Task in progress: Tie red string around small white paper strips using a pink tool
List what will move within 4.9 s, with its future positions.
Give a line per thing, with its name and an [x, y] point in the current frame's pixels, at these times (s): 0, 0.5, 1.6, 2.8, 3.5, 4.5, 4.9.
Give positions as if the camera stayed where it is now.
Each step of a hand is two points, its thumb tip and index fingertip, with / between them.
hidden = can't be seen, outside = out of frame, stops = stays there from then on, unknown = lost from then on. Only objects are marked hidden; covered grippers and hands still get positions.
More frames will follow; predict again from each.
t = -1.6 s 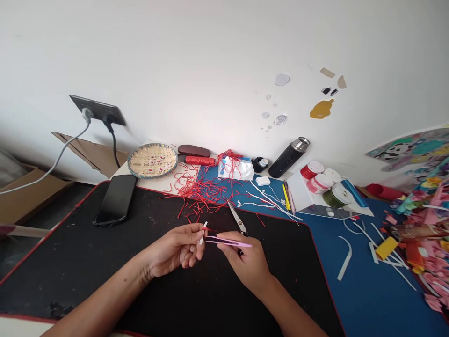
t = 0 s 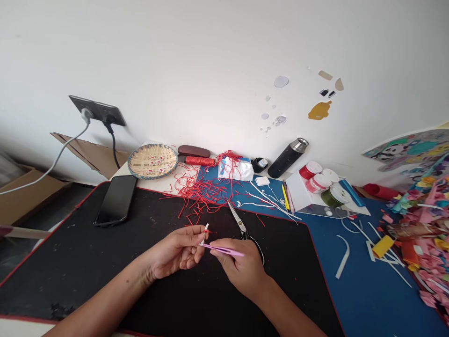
pink curved tweezers: [223, 250] [225, 239] [217, 236] [213, 255] [211, 274] [220, 278] [217, 275]
small white paper strip with red string: [205, 234] [207, 241] [208, 241] [203, 232] [203, 233] [207, 244] [208, 239]
left hand: [208, 234]/[205, 238] [212, 244]/[207, 245] [213, 244]/[209, 244] [207, 234]/[205, 234] [209, 236]/[205, 236] [213, 246]/[208, 248] [214, 241]/[211, 244]
right hand: [213, 250]/[207, 246] [216, 239]/[217, 249] [215, 242]/[215, 250] [208, 251]/[206, 260] [205, 255]/[203, 272] [209, 254]/[211, 277] [212, 246]/[206, 271]

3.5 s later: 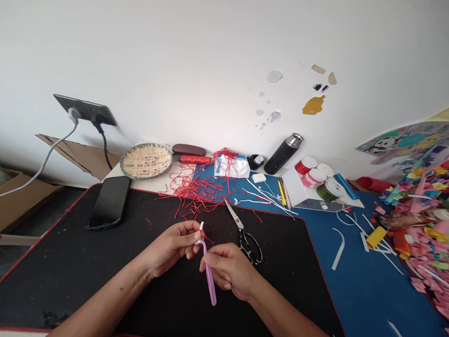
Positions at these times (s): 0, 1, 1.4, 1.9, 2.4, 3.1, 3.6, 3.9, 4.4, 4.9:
pink curved tweezers: [209, 273] [218, 277] [215, 274] [215, 251] [219, 251] [221, 248] [221, 247] stops
small white paper strip with red string: [200, 232] [204, 243] [205, 239] [201, 232] [201, 236] [200, 238] [200, 240] stops
left hand: [205, 235]/[202, 235] [210, 245]/[205, 247] [211, 240]/[208, 243] [209, 233]/[204, 235] [206, 235]/[204, 235] [202, 241]/[202, 242] stops
right hand: [202, 254]/[201, 271] [206, 253]/[209, 276] [209, 245]/[204, 270] [207, 259]/[208, 243] [215, 250]/[208, 245] [215, 250]/[208, 246] [215, 250]/[207, 247] stops

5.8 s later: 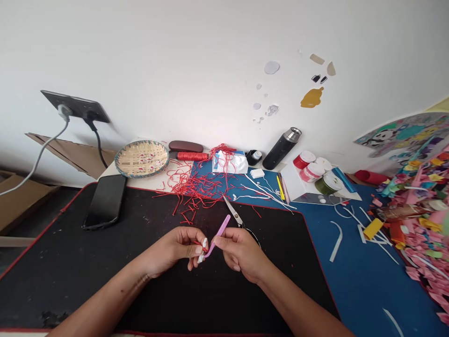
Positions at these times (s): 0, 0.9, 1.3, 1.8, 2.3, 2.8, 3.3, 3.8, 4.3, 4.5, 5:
pink curved tweezers: [218, 236] [214, 233] [214, 233] [214, 234] [216, 234] [212, 231] [210, 241] [210, 254] [211, 261] stops
small white paper strip with red string: [203, 249] [205, 245] [205, 244] [204, 246] [204, 245] [197, 237] stops
left hand: [208, 249]/[206, 252] [209, 245]/[208, 249] [209, 243]/[211, 245] [207, 251]/[211, 248] [208, 251]/[211, 248] [202, 241]/[205, 236] [199, 235]/[204, 234] [201, 236]/[204, 236] [204, 240]/[207, 234] [205, 240]/[207, 236] [204, 236]/[206, 234]
right hand: [212, 237]/[216, 247] [211, 231]/[217, 242] [211, 231]/[219, 243] [210, 233]/[216, 244] [212, 231]/[219, 246] [219, 232]/[218, 232] [210, 242]/[199, 241] [206, 250]/[205, 260] stops

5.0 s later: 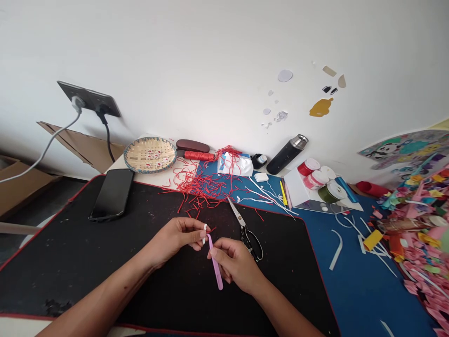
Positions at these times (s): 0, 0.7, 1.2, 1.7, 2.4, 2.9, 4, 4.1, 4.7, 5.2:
pink curved tweezers: [215, 263] [219, 261] [214, 251] [226, 238] [217, 229] stops
left hand: [210, 235]/[210, 233] [211, 238]/[207, 237] [209, 240]/[207, 239] [207, 223]/[206, 225] [212, 230]/[207, 232] [210, 226]/[205, 228] [213, 234]/[208, 235] stops
right hand: [209, 248]/[209, 259] [210, 249]/[212, 260] [211, 251]/[214, 261] [223, 231]/[224, 239] [211, 235]/[208, 237] [210, 232]/[208, 237] [213, 233]/[212, 239] [213, 233]/[212, 239] [213, 235]/[213, 243] [212, 236]/[211, 239]

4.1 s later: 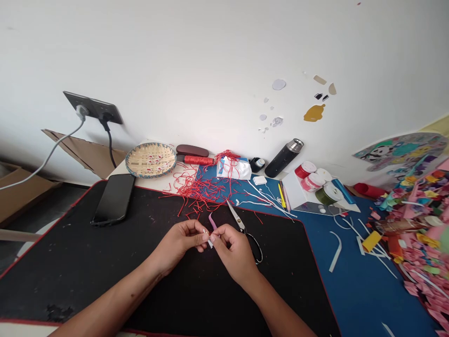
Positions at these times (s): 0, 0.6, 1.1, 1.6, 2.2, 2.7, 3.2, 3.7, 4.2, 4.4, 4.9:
small white paper strip with red string: [209, 241] [208, 242] [209, 241] [209, 242] [208, 236] [208, 238] [206, 236] [206, 235] [205, 235] [204, 233] [202, 230]
left hand: [213, 237]/[208, 238] [215, 240]/[208, 241] [214, 237]/[209, 238] [215, 239]/[208, 240] [211, 232]/[209, 233] [210, 234]/[213, 233] [211, 233]/[209, 233] [210, 229]/[208, 233] [209, 230]/[209, 231] [208, 228]/[207, 230] [206, 225]/[204, 227]
right hand: [212, 235]/[212, 242] [213, 238]/[212, 245] [212, 238]/[211, 241] [210, 240]/[211, 243] [208, 238]/[207, 246] [209, 239]/[208, 250] [207, 242]/[207, 249] [210, 243]/[209, 248] [206, 244]/[206, 251] [210, 242]/[208, 249] [216, 241]/[216, 232]

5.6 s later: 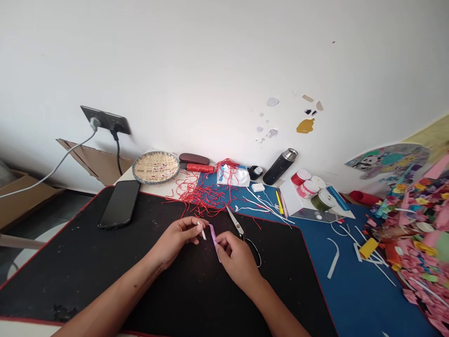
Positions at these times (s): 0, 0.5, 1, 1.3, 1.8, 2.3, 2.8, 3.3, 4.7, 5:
pink curved tweezers: [215, 242] [212, 250] [209, 243] [211, 242] [219, 236] [227, 230] [224, 232] [222, 233] stops
left hand: [207, 226]/[206, 228] [208, 229]/[205, 232] [204, 223]/[203, 225] [204, 224]/[203, 226] [206, 229]/[205, 232] [200, 218]/[200, 220] [200, 220]/[201, 222] [201, 221]/[201, 224] [203, 222]/[203, 226] [206, 223]/[207, 227]
right hand: [219, 245]/[215, 243] [211, 250]/[211, 252] [211, 246]/[203, 238] [207, 244]/[201, 234] [209, 240]/[205, 233] [221, 230]/[216, 228] [216, 233]/[212, 230] [214, 235]/[209, 229] [212, 238]/[206, 231] [212, 238]/[207, 235]

